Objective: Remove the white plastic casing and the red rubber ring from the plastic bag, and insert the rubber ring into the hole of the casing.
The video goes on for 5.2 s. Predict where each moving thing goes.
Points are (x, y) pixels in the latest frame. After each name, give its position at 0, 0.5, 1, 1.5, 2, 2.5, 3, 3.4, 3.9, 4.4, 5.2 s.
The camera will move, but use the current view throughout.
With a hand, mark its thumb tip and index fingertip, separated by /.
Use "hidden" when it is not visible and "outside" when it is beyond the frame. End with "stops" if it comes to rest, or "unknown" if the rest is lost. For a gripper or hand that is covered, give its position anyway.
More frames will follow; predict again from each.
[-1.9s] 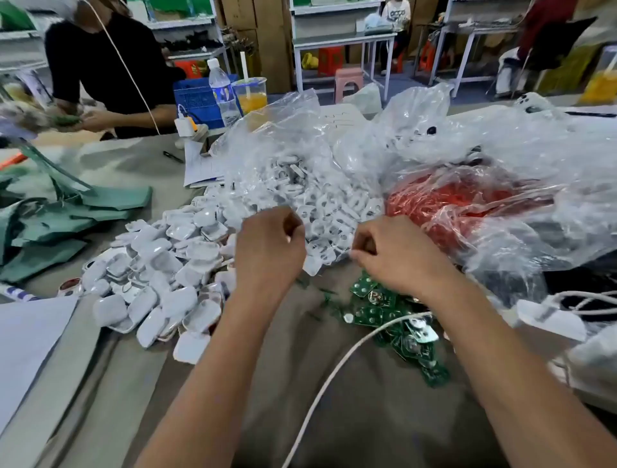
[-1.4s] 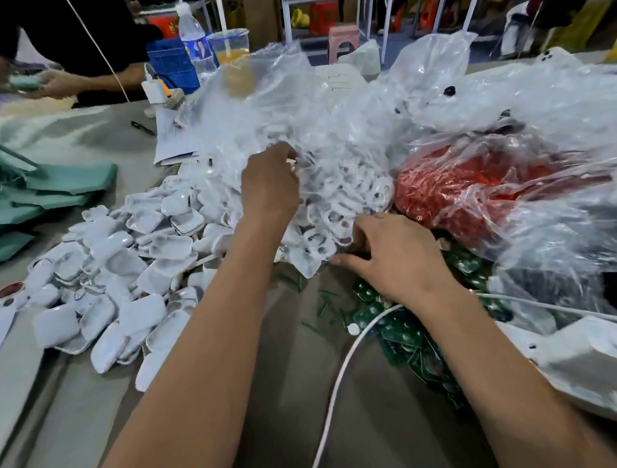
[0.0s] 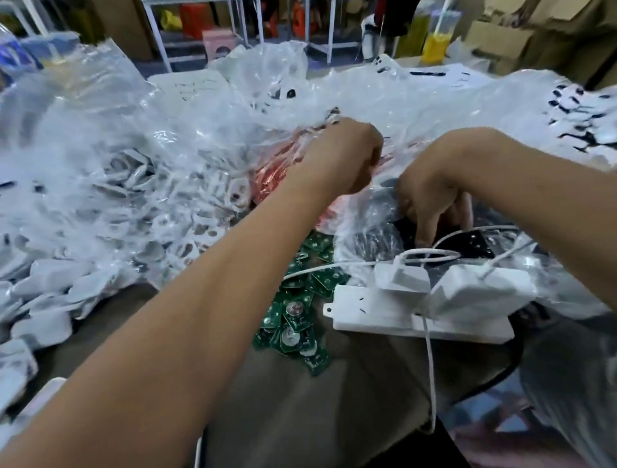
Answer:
bunch of red rubber rings: hidden hidden hidden hidden hidden (337, 96) (373, 137) (307, 98) (200, 276) (206, 280) (206, 280)
black plastic button: hidden hidden (402, 168) hidden hidden hidden hidden hidden hidden (228, 221) (216, 213)
left hand: (358, 163)/(370, 162) (321, 177)/(331, 174) (359, 176)/(356, 176) (314, 171)/(315, 168) (308, 180)/(307, 170) (318, 136)/(317, 133) (343, 158)/(353, 155) (285, 144)/(275, 143) (197, 289)/(180, 281) (185, 222)/(187, 216) (174, 213)/(171, 221)
right hand: (423, 253)/(430, 227) (409, 236)/(405, 233) (385, 157)/(389, 163) (334, 154)/(338, 167) (330, 168)/(333, 174) (344, 104)/(352, 109) (393, 130)/(395, 134) (325, 90)/(343, 94) (214, 269)/(220, 258) (215, 227)/(212, 213) (218, 224)/(211, 210)

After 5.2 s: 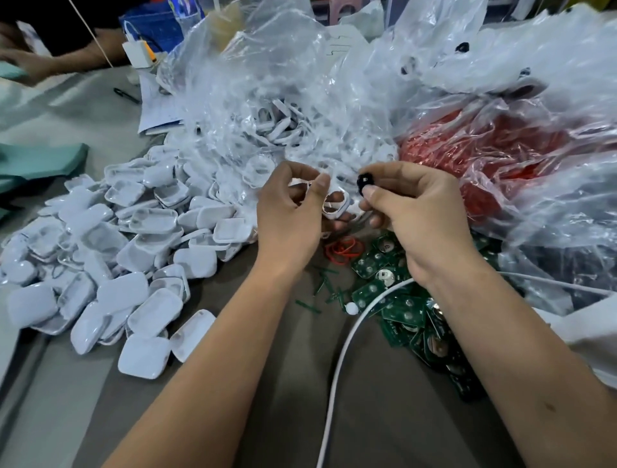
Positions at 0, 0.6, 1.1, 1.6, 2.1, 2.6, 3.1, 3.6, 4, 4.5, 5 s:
white plastic casing with two holes: (333, 200) (308, 178) (317, 190) (320, 190) (324, 197) (323, 200) (323, 195) (331, 190) (340, 196) (344, 191) (347, 190)
red rubber ring: hidden hidden (349, 198) (355, 186) (353, 191) (353, 190) (351, 182) (367, 176) (351, 188) (344, 201) (346, 202)
left hand: (323, 173)/(317, 181) (304, 173)/(298, 165) (316, 180)/(331, 178) (348, 190)/(343, 184) (356, 205)/(348, 204) (357, 205)/(347, 209) (350, 191)/(343, 199) (339, 196)/(340, 176) (325, 186)/(341, 170) (329, 186)/(346, 167) (331, 186)/(348, 163)
right hand: (364, 193)/(363, 176) (337, 235)/(349, 223) (347, 197)/(357, 198) (357, 189)/(365, 187) (357, 186)/(359, 184) (360, 189)/(364, 187) (359, 178)/(360, 172) (373, 169)/(379, 170) (359, 183)/(363, 178) (349, 196)/(354, 189) (352, 193)/(354, 189)

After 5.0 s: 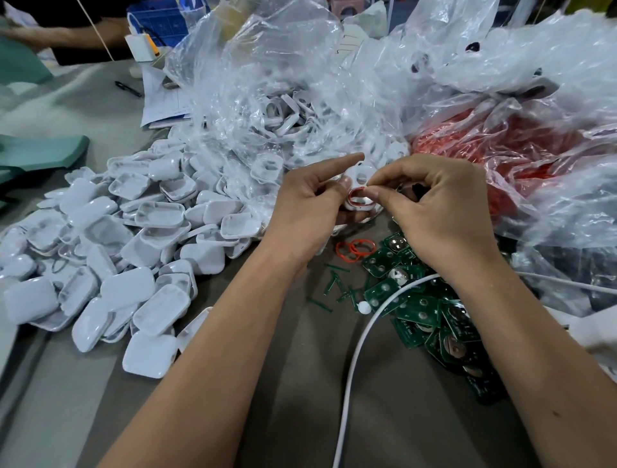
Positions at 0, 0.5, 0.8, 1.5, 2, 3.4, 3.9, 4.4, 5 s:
white plastic casing with two holes: (359, 186) (361, 183) (363, 183) (364, 181) (354, 172) (362, 173) (365, 177) (376, 172) (359, 170)
red rubber ring: (360, 198) (362, 196) (364, 197) (360, 192) (355, 183) (365, 186) (370, 191) (388, 181) (372, 174)
left hand: (343, 182)/(361, 159) (347, 182)/(367, 159) (346, 183)/(366, 158) (369, 207)/(365, 158) (355, 198)/(349, 150) (376, 196)/(364, 143) (377, 204)/(371, 151) (381, 186)/(376, 179) (351, 171)/(354, 175)
right hand: (365, 189)/(368, 185) (367, 188)/(374, 184) (367, 187)/(372, 184) (366, 188)/(374, 186) (366, 186)/(370, 182) (372, 180)/(381, 182) (370, 189)/(377, 186) (389, 179)/(388, 175) (383, 170)/(391, 164)

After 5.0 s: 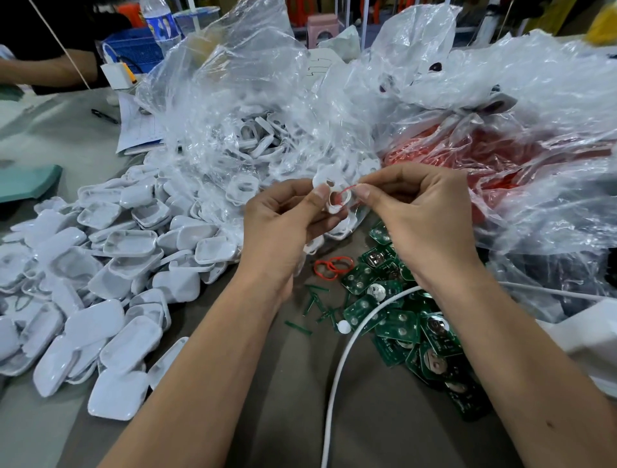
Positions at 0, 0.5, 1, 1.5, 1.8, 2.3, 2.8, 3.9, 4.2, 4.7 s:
white plastic casing with two holes: (332, 188) (337, 194) (341, 192) (339, 188) (338, 186) (337, 195) (334, 196) (312, 182) (332, 182) (342, 194)
red rubber ring: (344, 192) (342, 200) (346, 199) (344, 197) (340, 196) (337, 207) hidden (321, 185) (339, 188) (351, 200)
left hand: (324, 190)/(328, 194) (321, 191)/(335, 197) (325, 192)/(337, 199) (343, 209)/(339, 191) (338, 208)/(337, 188) (345, 220)/(342, 195) (340, 202)/(338, 205) (305, 184)/(310, 186) (323, 187)/(321, 184) (336, 201)/(329, 204)
right hand: (354, 188)/(361, 182) (352, 187)/(354, 185) (354, 187)/(358, 183) (352, 190)/(358, 186) (349, 197)/(364, 193) (345, 203)/(353, 207) (339, 210)/(347, 212) (357, 201)/(356, 195) (356, 198)/(359, 190) (351, 199)/(357, 194)

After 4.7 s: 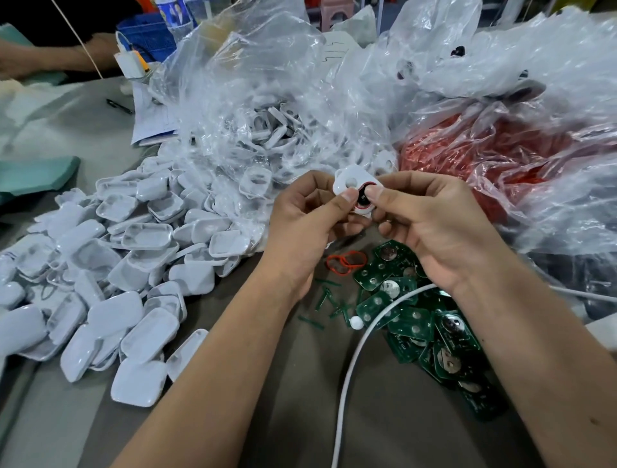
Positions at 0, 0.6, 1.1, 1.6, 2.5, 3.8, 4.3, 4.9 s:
white plastic casing with two holes: (358, 188) (358, 194) (356, 197) (359, 193) (355, 183) (324, 192) (327, 197) (338, 199)
black plastic button: (364, 196) (361, 203) (359, 206) (366, 206) hidden (325, 200) (324, 204) (331, 206)
small round white button: (357, 322) (357, 322) (357, 322) (357, 322) (357, 322) hidden hidden (363, 193)
left hand: (351, 195)/(344, 199) (350, 192)/(344, 205) (350, 193)/(346, 206) (354, 187)/(352, 201) (354, 181)/(347, 180) (322, 203)/(330, 195) (325, 207)/(333, 194) (331, 208)/(338, 186)
right hand: (366, 194)/(372, 189) (357, 203)/(370, 170) (358, 207)/(365, 173) (359, 209)/(359, 208) (356, 196)/(366, 177) (340, 335)/(349, 313) (345, 326)/(356, 318) (365, 199)/(362, 196)

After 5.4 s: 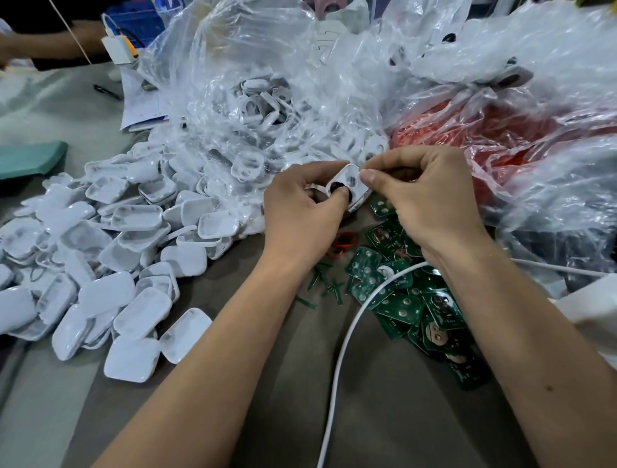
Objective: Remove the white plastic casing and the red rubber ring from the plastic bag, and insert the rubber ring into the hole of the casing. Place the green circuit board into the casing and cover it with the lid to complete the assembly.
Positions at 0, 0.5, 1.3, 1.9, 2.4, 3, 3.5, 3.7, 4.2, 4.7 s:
white plastic casing with two holes: (347, 186) (352, 182) (357, 182) (365, 182) (366, 174) (364, 184) (366, 170) (333, 157) (329, 161) (339, 171)
black plastic button: (339, 191) (346, 191) (351, 190) (362, 192) (366, 181) (367, 190) (370, 181) (341, 161) (340, 163) (349, 175)
left hand: (343, 187)/(347, 166) (351, 188)/(355, 168) (355, 189)/(356, 166) (350, 175)/(361, 166) (352, 168)/(366, 157) (353, 180)/(366, 164) (362, 174)/(366, 148) (334, 162)/(336, 132) (328, 175)/(324, 141) (346, 198)/(336, 155)
right hand: (358, 173)/(363, 167) (361, 172)/(362, 166) (363, 172)/(383, 158) (367, 168)/(367, 167) (362, 161)/(365, 156) (357, 170)/(366, 159) (387, 134)/(395, 140) (373, 190)/(379, 186) (367, 202)/(385, 196) (338, 202)/(347, 167)

